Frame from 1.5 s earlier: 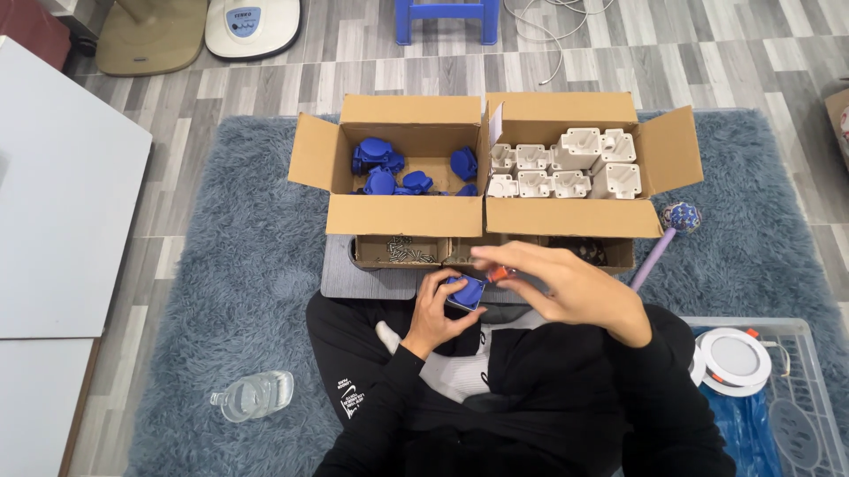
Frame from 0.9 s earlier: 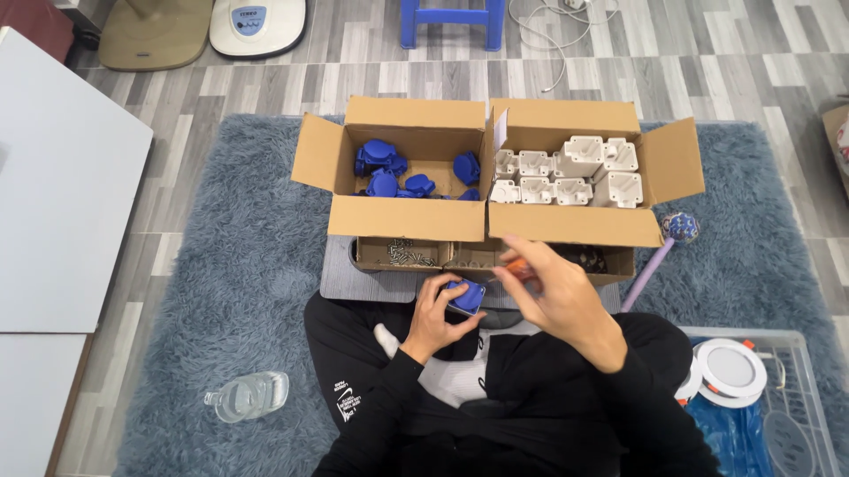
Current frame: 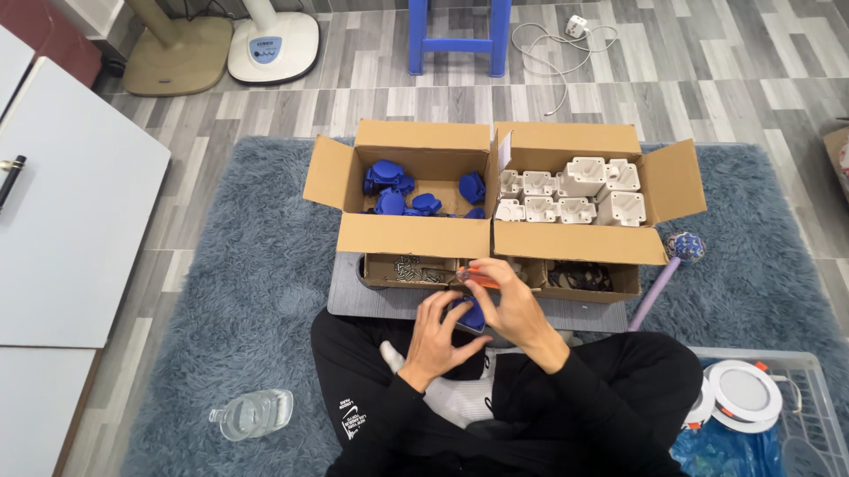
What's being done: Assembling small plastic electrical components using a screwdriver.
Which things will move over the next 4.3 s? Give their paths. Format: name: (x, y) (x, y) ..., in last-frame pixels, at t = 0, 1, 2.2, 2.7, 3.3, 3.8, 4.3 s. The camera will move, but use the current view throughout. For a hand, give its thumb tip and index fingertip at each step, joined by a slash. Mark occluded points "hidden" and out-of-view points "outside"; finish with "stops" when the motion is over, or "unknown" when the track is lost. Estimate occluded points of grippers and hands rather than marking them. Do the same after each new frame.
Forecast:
orange-handled screwdriver: (475, 277) (514, 275) (528, 285) (471, 329) (413, 317) (435, 315) (448, 313)
left hand: (489, 335)/(472, 302) (410, 273)/(412, 265) (437, 313)/(441, 303) (464, 341)/(469, 316) (424, 324)/(388, 294) (449, 322)/(421, 290) (454, 319)/(453, 289)
right hand: (467, 282)/(477, 265) (538, 275)/(562, 262) (545, 287)/(575, 245) (456, 340)/(468, 303) (466, 333)/(480, 308) stops

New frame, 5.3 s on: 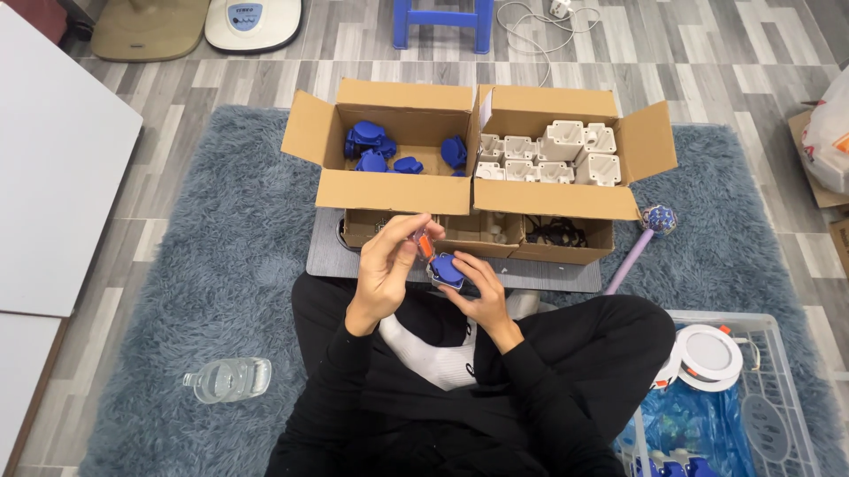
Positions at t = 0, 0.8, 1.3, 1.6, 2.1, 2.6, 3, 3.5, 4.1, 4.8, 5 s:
orange-handled screwdriver: (426, 246) (425, 242) (430, 247) (428, 244) (428, 245) (439, 249) stops
left hand: (414, 240)/(433, 215) (430, 247)/(435, 215) (419, 243)/(441, 218) (435, 250)/(440, 217) (436, 249)/(443, 220) (439, 249)/(454, 226) (443, 254)/(461, 236) (456, 265)/(460, 234) (444, 257)/(461, 235) stops

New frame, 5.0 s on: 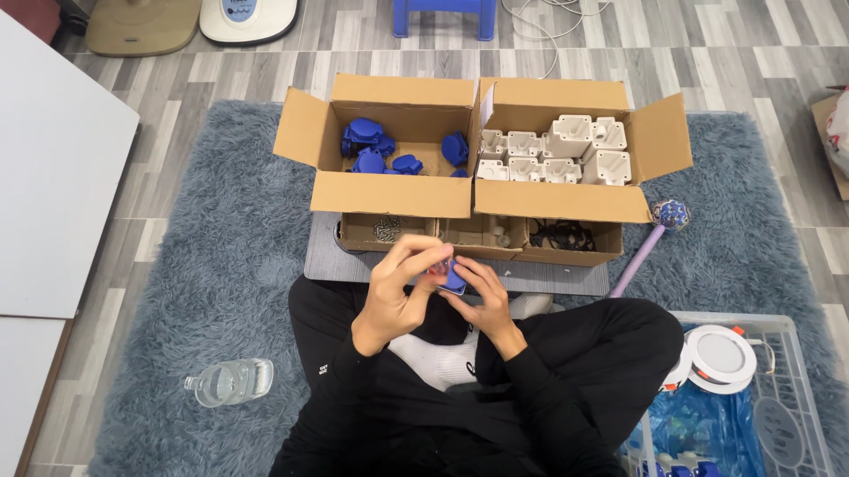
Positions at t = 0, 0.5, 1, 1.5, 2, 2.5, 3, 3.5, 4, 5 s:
orange-handled screwdriver: (439, 268) (441, 270) (445, 274) (440, 274) (442, 273) (443, 274) (408, 270) (372, 239) (376, 229) (380, 299)
left hand: (445, 273)/(455, 248) (439, 272)/(456, 254) (445, 279)/(462, 259) (443, 277)/(456, 254) (462, 288)/(460, 252) (458, 289)/(459, 250) (421, 268)/(413, 247) (390, 235)/(357, 223) (387, 227)/(358, 211) (391, 306)/(325, 283)
right hand: (441, 289)/(454, 267) (441, 289)/(454, 266) (441, 290)/(454, 267) (442, 289)/(454, 267) (445, 289)/(455, 266) (445, 288)/(454, 266) (444, 291)/(457, 269) (443, 293)/(455, 272) (442, 293)/(454, 271) (483, 303)/(454, 290)

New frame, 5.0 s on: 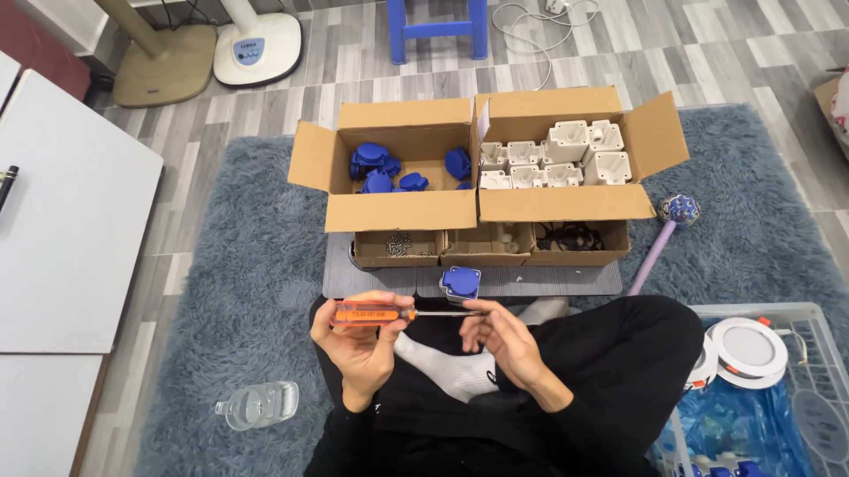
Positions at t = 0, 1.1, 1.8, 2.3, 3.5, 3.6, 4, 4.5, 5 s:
orange-handled screwdriver: (391, 314) (388, 312) (366, 301) (386, 301) (435, 288) (441, 288) (442, 286) (446, 294) (452, 292)
left hand: (403, 321)/(337, 302) (400, 320)/(333, 301) (378, 311)/(318, 285) (397, 308)/(343, 274) (450, 298)/(435, 264) (464, 314)/(445, 267) (449, 296)/(453, 272) (458, 300)/(461, 271) (468, 302)/(462, 266)
right hand: (494, 313)/(465, 302) (483, 323)/(480, 317) (465, 309)/(453, 285) (453, 309)/(458, 279) (450, 312)/(460, 280) (452, 311)/(460, 281) (450, 313)/(460, 280) (452, 310)/(463, 283) (457, 309)/(465, 284)

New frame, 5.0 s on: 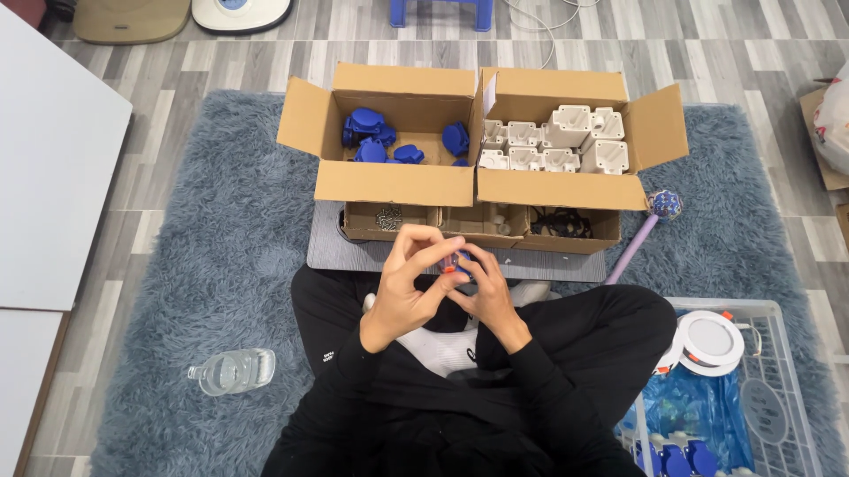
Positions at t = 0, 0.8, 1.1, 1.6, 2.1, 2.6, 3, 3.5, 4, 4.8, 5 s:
left hand: (465, 275)/(463, 238) (445, 265)/(465, 242) (455, 270)/(465, 240) (451, 267)/(471, 242) (451, 268)/(471, 244) (456, 271)/(468, 243) (449, 268)/(469, 243) (445, 266)/(465, 243) (446, 269)/(464, 243) (462, 278)/(467, 246) (446, 272)/(467, 249)

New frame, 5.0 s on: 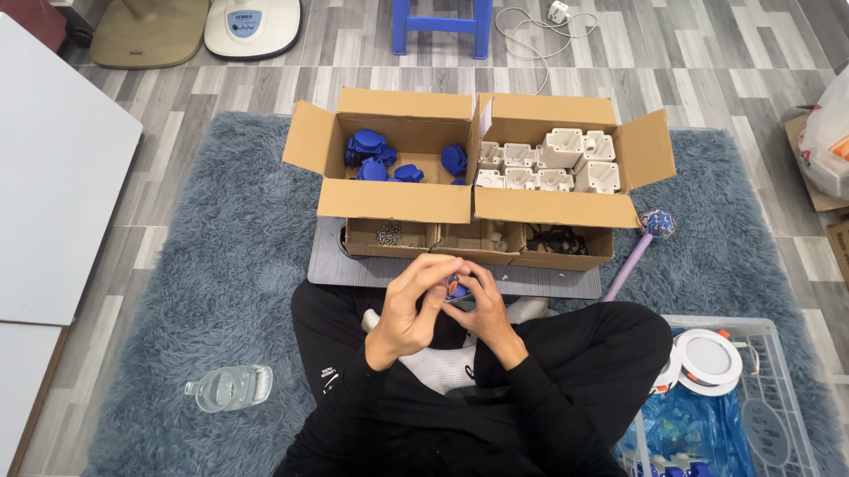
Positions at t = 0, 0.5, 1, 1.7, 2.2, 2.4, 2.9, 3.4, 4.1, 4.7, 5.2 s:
left hand: (447, 284)/(466, 262) (447, 284)/(468, 263) (457, 295)/(466, 263) (467, 297)/(464, 266) (466, 299)/(465, 266) (455, 291)/(465, 263) (461, 288)/(465, 261) (462, 289)/(461, 258) (446, 283)/(461, 256) (435, 280)/(452, 252) (432, 282)/(452, 255)

